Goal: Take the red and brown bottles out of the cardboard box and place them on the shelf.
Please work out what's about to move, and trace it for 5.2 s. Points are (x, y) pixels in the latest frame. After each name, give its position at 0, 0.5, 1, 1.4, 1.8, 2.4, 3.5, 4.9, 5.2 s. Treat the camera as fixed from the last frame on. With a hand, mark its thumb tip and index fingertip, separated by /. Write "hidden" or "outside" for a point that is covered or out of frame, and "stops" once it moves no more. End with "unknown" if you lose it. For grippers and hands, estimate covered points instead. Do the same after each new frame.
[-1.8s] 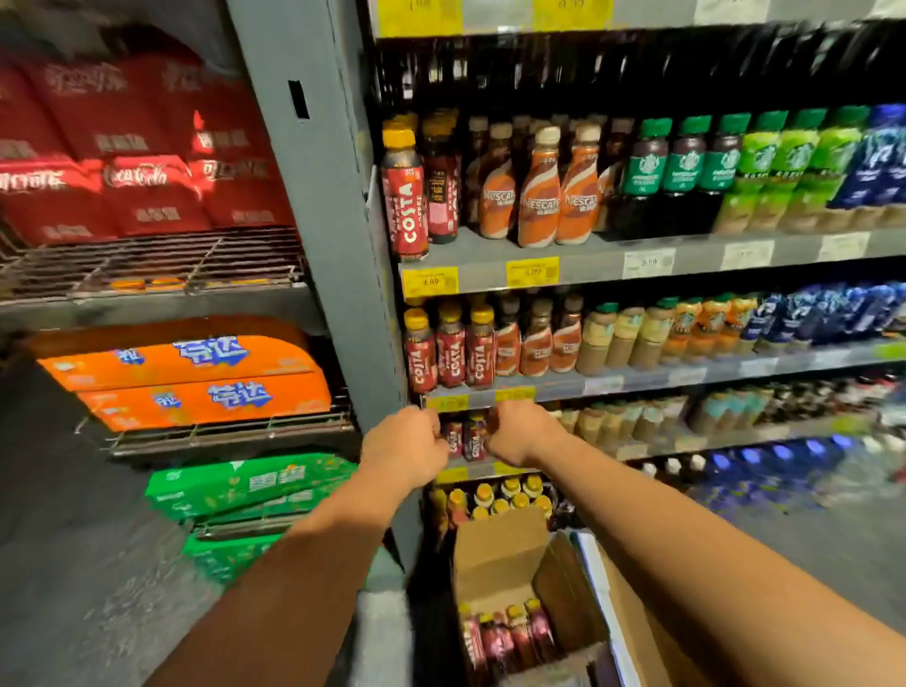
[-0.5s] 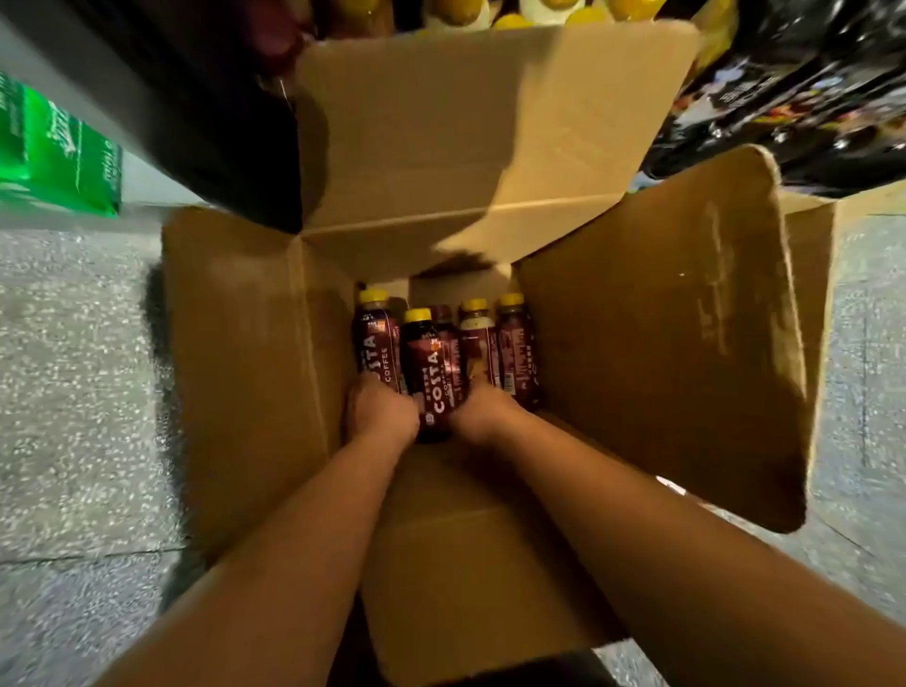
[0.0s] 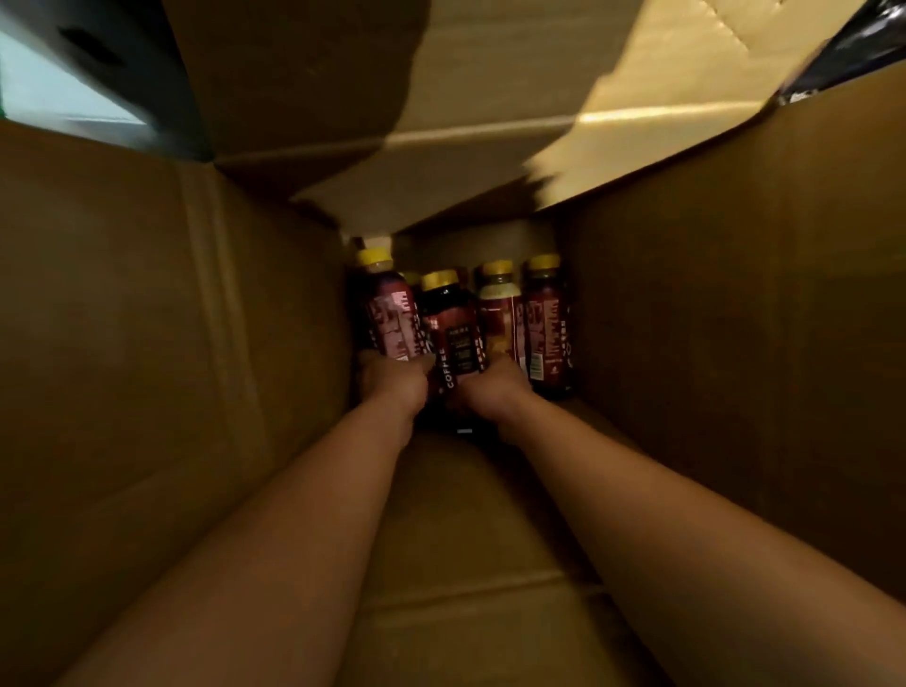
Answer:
purple Costa bottle with yellow cap: (392, 319) (493, 332) hidden hidden hidden hidden hidden hidden hidden
dark brown Costa bottle with yellow cap: (454, 344) (627, 357) hidden hidden hidden hidden hidden hidden hidden
left hand: (426, 356)/(388, 353) (548, 450)/(469, 340) unknown
right hand: (443, 388)/(452, 368) (556, 499)/(579, 376) unknown

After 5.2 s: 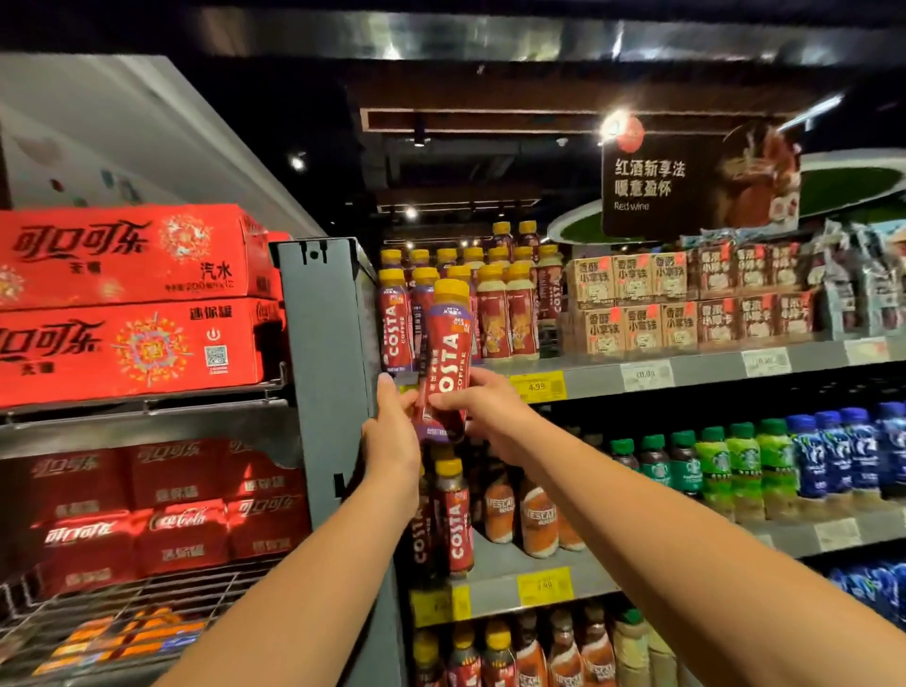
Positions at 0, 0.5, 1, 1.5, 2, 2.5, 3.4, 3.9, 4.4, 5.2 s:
purple Costa bottle with yellow cap: (446, 361) (410, 293) (402, 315) stops
left hand: (387, 374)/(434, 390) (385, 326)/(399, 328) (394, 347)/(391, 351) (408, 358)/(407, 374) (450, 577)/(449, 583) outside outside outside outside outside
right hand: (424, 402)/(430, 383) (404, 324)/(413, 304) (399, 360)/(404, 339) (423, 337)/(434, 333) (498, 590)/(503, 577) outside outside outside outside outside

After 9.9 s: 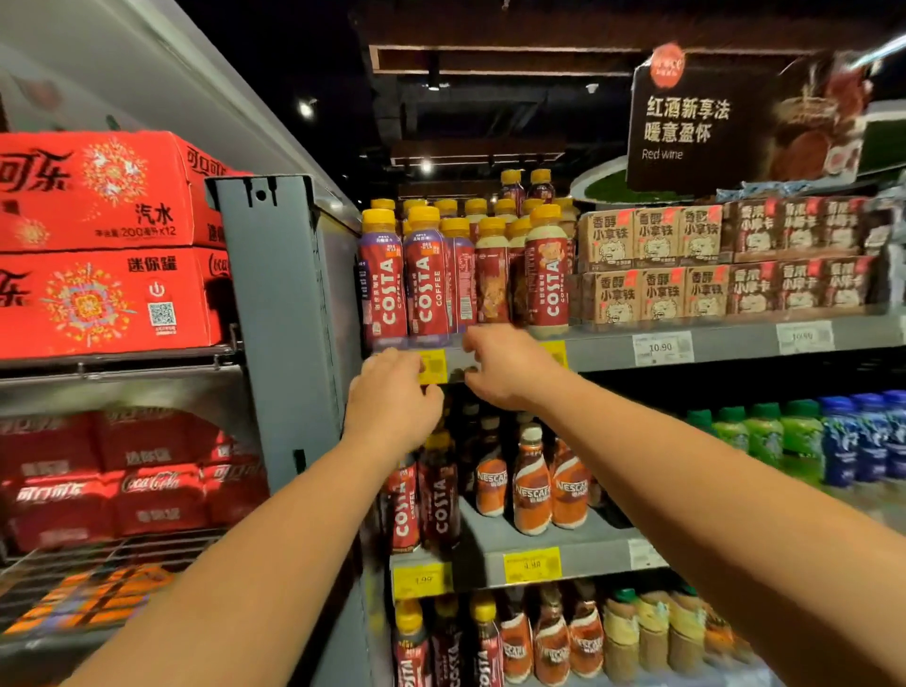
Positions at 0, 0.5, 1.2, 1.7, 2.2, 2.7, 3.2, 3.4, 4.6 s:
purple Costa bottle with yellow cap: hidden hidden outside outside outside outside outside outside (577, 631)
dark Costa bottle with red cap: hidden hidden outside outside outside outside outside outside (703, 644)
left hand: (429, 376)/(420, 371) outside outside outside outside outside outside outside (655, 686)/(601, 610)
right hand: (466, 370)/(470, 350) outside outside outside outside outside outside outside (668, 684)/(678, 599)

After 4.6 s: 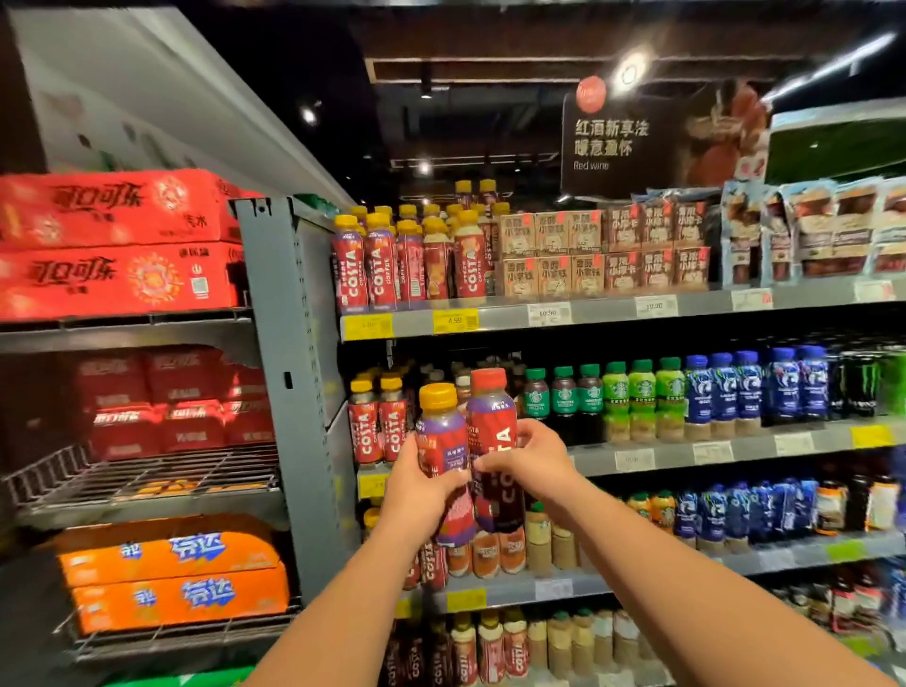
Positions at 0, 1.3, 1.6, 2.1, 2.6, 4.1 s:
purple Costa bottle with yellow cap: (446, 463) (367, 247) (382, 229) (408, 247) (413, 262) (412, 262)
dark Costa bottle with red cap: (495, 449) (422, 242) (431, 240) (444, 259) stops
left hand: (469, 471)/(447, 437) (390, 239)/(362, 236) (402, 223)/(378, 221) (426, 240)/(405, 239) (428, 252)/(401, 248) (418, 288)/(399, 286)
right hand: (473, 466)/(492, 434) (400, 250)/(418, 237) (413, 243)/(430, 233) (427, 262)/(452, 251) (429, 264)/(450, 253) (435, 292)/(452, 286)

